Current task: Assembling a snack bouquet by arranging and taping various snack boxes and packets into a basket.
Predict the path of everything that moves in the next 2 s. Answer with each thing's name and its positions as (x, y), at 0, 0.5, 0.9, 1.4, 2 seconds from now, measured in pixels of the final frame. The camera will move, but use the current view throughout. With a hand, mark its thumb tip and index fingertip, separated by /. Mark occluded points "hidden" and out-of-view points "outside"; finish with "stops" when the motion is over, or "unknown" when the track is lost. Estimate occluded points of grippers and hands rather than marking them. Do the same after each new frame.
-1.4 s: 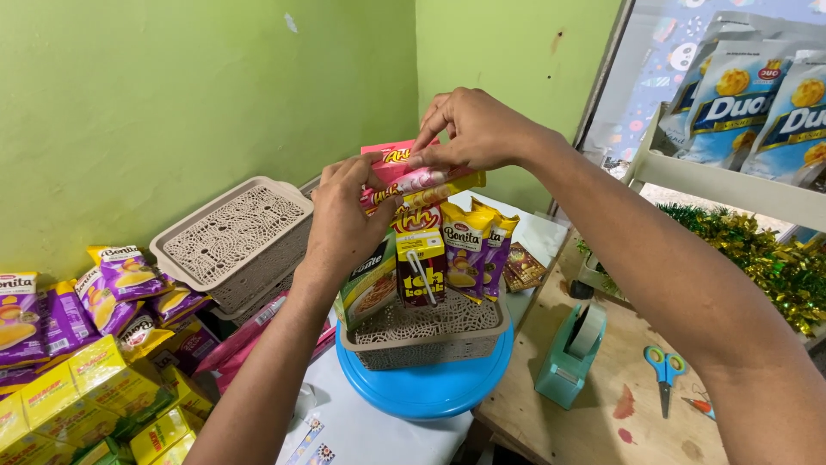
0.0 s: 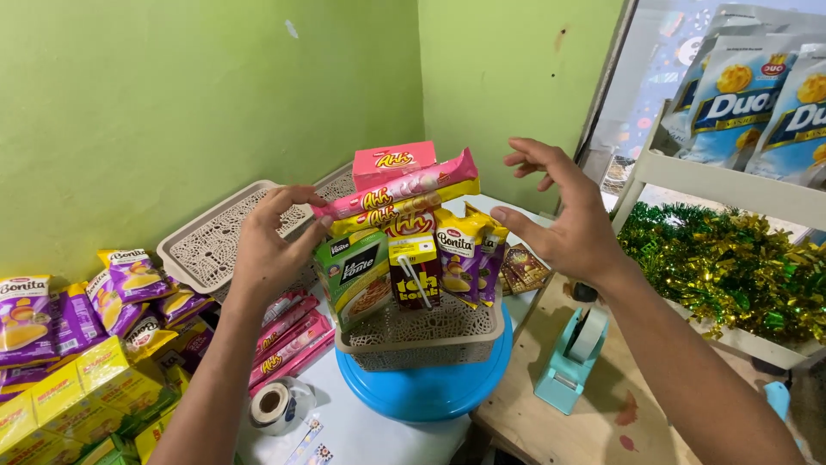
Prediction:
left hand: (327, 219)/(323, 205) (338, 229)/(324, 205) (336, 232)/(325, 209) (278, 256)/(261, 240) (349, 389)/(345, 377)
right hand: (495, 214)/(513, 143) (581, 345)/(602, 304) (575, 363)/(590, 334) (518, 449)/(530, 447) (477, 442)/(475, 399)

